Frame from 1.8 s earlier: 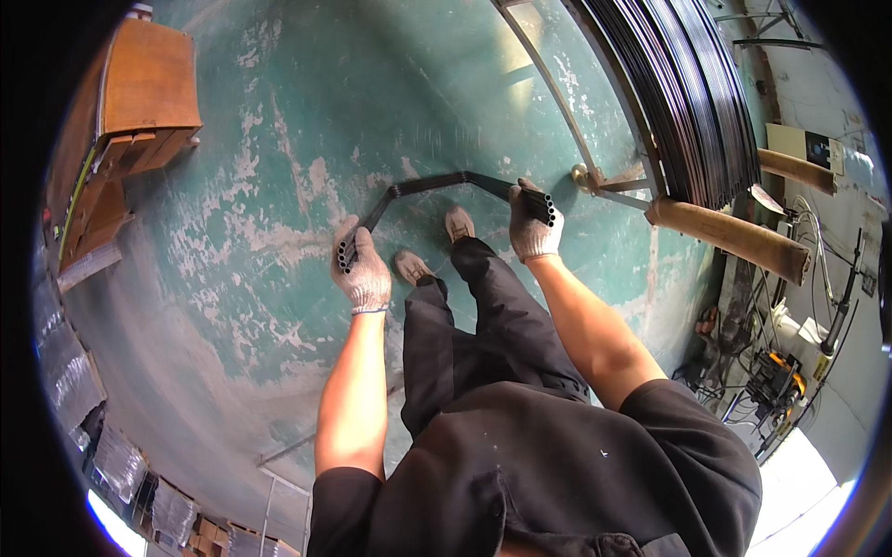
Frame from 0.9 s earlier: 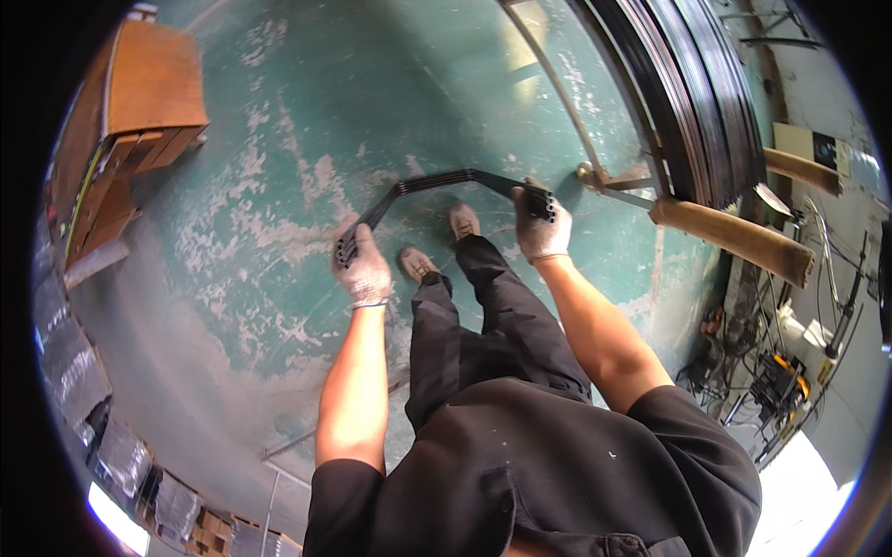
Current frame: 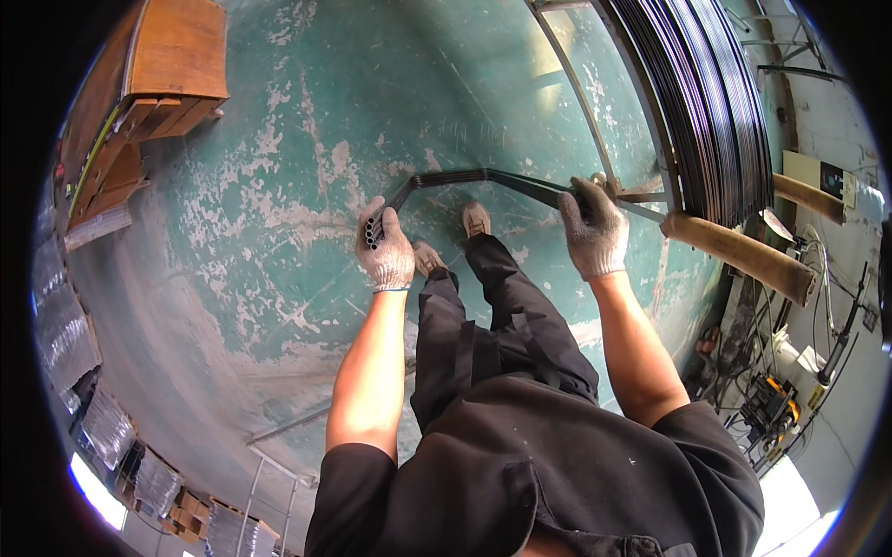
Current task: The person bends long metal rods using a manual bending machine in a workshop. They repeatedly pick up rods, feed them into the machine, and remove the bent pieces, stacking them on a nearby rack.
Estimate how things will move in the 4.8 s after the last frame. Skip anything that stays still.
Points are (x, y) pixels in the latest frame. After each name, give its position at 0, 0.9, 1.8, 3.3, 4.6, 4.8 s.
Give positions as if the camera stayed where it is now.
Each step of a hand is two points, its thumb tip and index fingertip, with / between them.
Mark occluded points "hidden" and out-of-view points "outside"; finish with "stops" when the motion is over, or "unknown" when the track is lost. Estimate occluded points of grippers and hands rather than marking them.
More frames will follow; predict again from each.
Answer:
bundle of black U-shaped metal tubes: (450, 177) (469, 174) (475, 171) (471, 178) (471, 191) (471, 191)
left hand: (388, 209)/(382, 199) (390, 209)/(376, 195) (381, 206)/(373, 197) (389, 232)/(373, 195) (383, 200)/(378, 187) (382, 198)/(378, 184)
right hand: (566, 198)/(578, 181) (554, 199)/(565, 179) (553, 191)/(558, 184) (563, 204)/(571, 189) (592, 290)/(575, 293) (516, 265)/(512, 267)

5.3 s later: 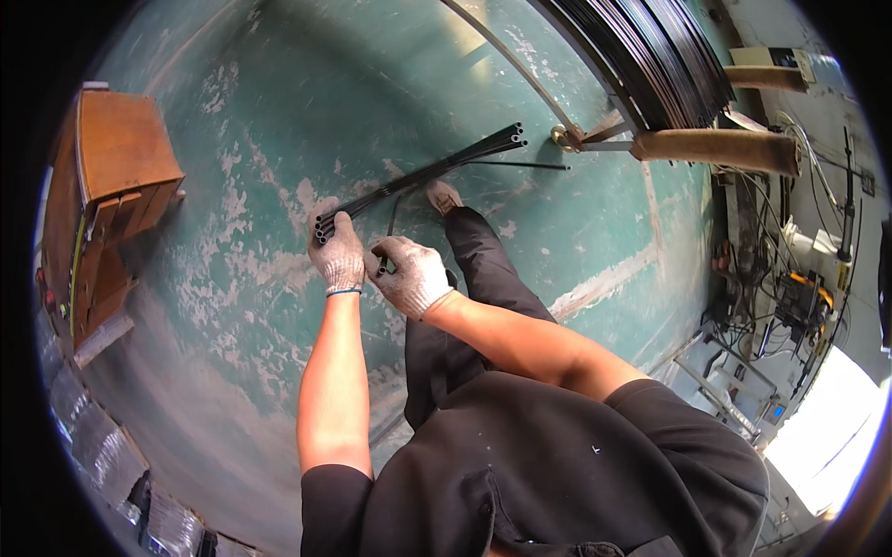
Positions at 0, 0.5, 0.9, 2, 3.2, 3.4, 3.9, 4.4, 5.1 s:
single black U-shaped metal tube: (425, 180) (418, 158) (425, 166) (420, 168) hidden hidden hidden hidden hidden
left hand: (339, 213)/(333, 202) (344, 212)/(339, 198) (340, 199)/(333, 188) (356, 230)/(336, 200) (341, 208)/(334, 201) (342, 208)/(331, 201) (341, 206)/(332, 202) (343, 209)/(338, 202) (348, 217)/(340, 211)
right hand: (374, 260)/(379, 254) (505, 194)/(526, 181) (518, 143)/(520, 153) (502, 152)/(508, 160) (487, 148)/(495, 150) (489, 147)/(495, 149) (483, 137)/(489, 121) (490, 142)/(490, 137) (489, 150)/(490, 141)

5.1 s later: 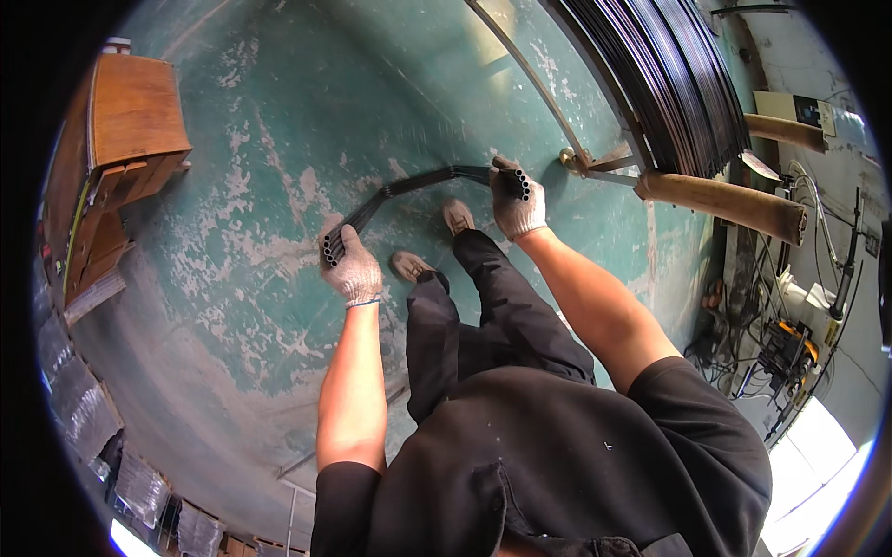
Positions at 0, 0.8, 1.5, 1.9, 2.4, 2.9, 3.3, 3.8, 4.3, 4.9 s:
bundle of black U-shaped metal tubes: (420, 180) (469, 150) (537, 69) (551, 62) (538, 51) (538, 51) (538, 51) hidden hidden hidden
single black U-shaped metal tube: hidden hidden hidden hidden (584, 41) outside outside hidden hidden hidden
left hand: (344, 226)/(337, 219) (393, 99)/(392, 90) outside outside outside outside (200, 16)/(193, 16) unknown
right hand: (491, 176)/(494, 166) (572, 121)/(570, 121) (631, 101)/(629, 103) (624, 83)/(637, 92) (623, 87)/(623, 98) outside unknown

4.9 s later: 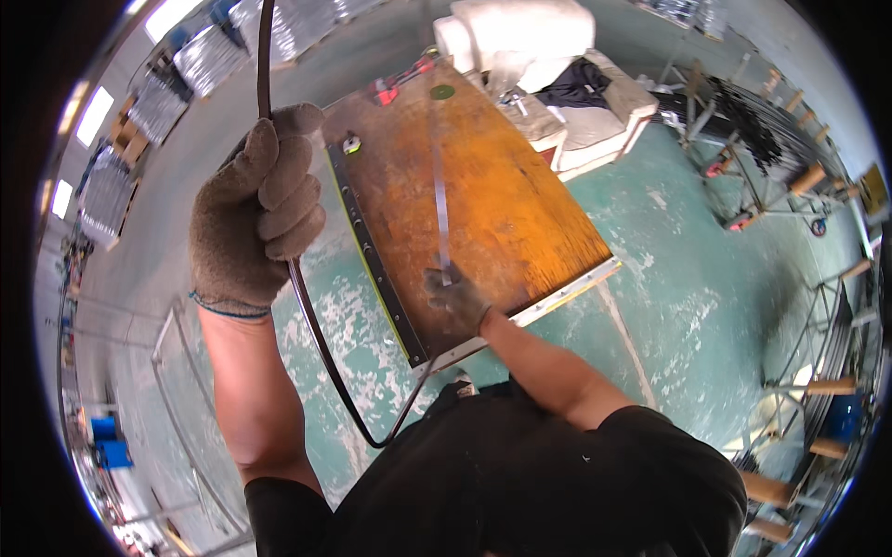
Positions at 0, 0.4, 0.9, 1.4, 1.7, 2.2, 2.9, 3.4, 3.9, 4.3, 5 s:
single black U-shaped metal tube: (407, 407) (509, 354) (486, 330) (487, 322) (489, 329) (490, 329) (470, 334) (452, 349) (483, 331) stops
left hand: (269, 131)/(327, 116) (402, 277)/(395, 272) (415, 318)/(407, 302) (456, 347)/(457, 337) (456, 354)/(458, 347) (465, 359)/(459, 351) (463, 260)/(462, 253) (373, 309)/(367, 281) (419, 341)/(414, 330) (456, 348)/(455, 337) (457, 358)/(457, 348)
right hand: (431, 278)/(433, 276) (526, 250)/(526, 256) (509, 241)/(509, 239) (527, 294)/(527, 286) (532, 293)/(538, 279) (534, 294)/(542, 279) (485, 308)/(483, 295) (471, 278)/(469, 286) (521, 257)/(523, 259) (516, 305)/(514, 296) (513, 330)/(508, 318)

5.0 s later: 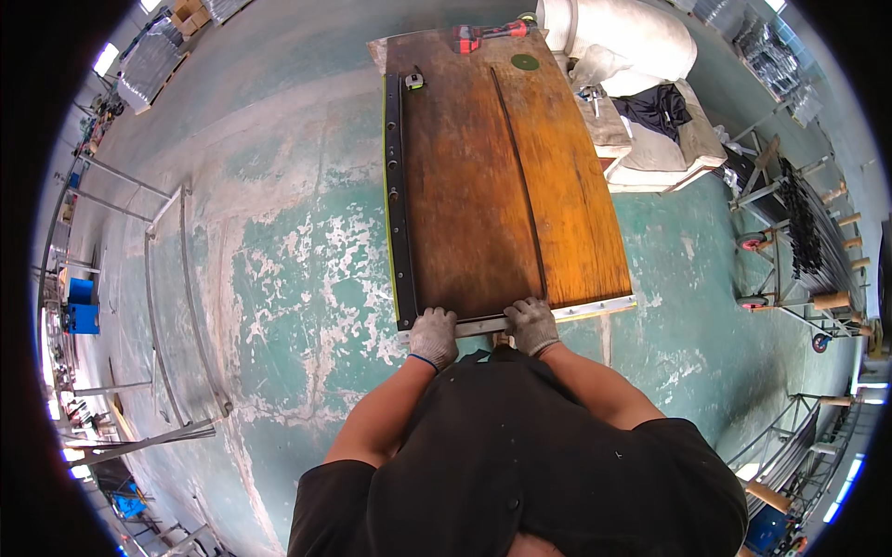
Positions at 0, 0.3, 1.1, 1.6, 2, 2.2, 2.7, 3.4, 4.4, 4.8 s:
single black U-shaped metal tube: (481, 317) (485, 317) (474, 347) (392, 546) outside outside outside outside outside outside
left hand: (446, 335)/(449, 325) (446, 335)/(449, 323) (393, 325)/(398, 313) outside outside outside outside outside outside outside
right hand: (509, 327)/(509, 313) (528, 304)/(531, 289) (420, 371)/(427, 364) (418, 507)/(405, 500) (330, 525)/(307, 514) (287, 545)/(269, 528) outside outside outside outside

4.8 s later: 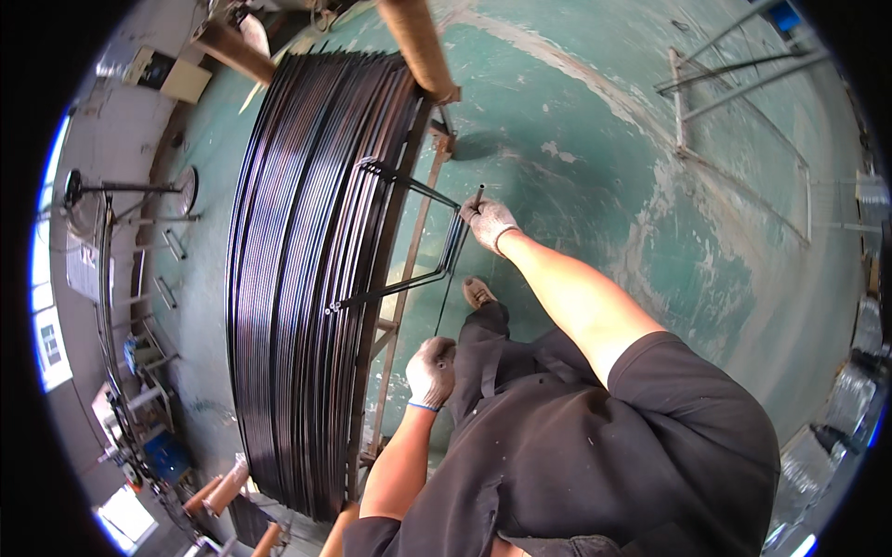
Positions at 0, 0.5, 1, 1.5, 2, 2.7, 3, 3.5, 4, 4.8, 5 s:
single black U-shaped metal tube: (453, 272) (706, 324) (781, 415) (776, 446) (760, 487) (747, 508) (738, 505) (730, 501) (729, 502) (751, 495) (763, 482)
left hand: (450, 349)/(449, 344) (602, 299)/(602, 294) (788, 321)/(784, 323) (806, 422)/(805, 419) (777, 461)/(777, 459) (768, 494)/(767, 493) (758, 491)/(758, 490) (751, 488)/(750, 486) (750, 487)/(749, 485) (767, 470)/(767, 468) (772, 455)/(772, 453)
right hand: (462, 211)/(465, 209) (814, 291)/(808, 290) (840, 445)/(836, 440) (762, 484)/(760, 479) (750, 516)/(749, 513) (733, 531)/(733, 529) (726, 524)/(726, 522) (720, 520)/(718, 519) (720, 521)/(718, 520) (751, 511)/(750, 507) (774, 488)/(776, 483)

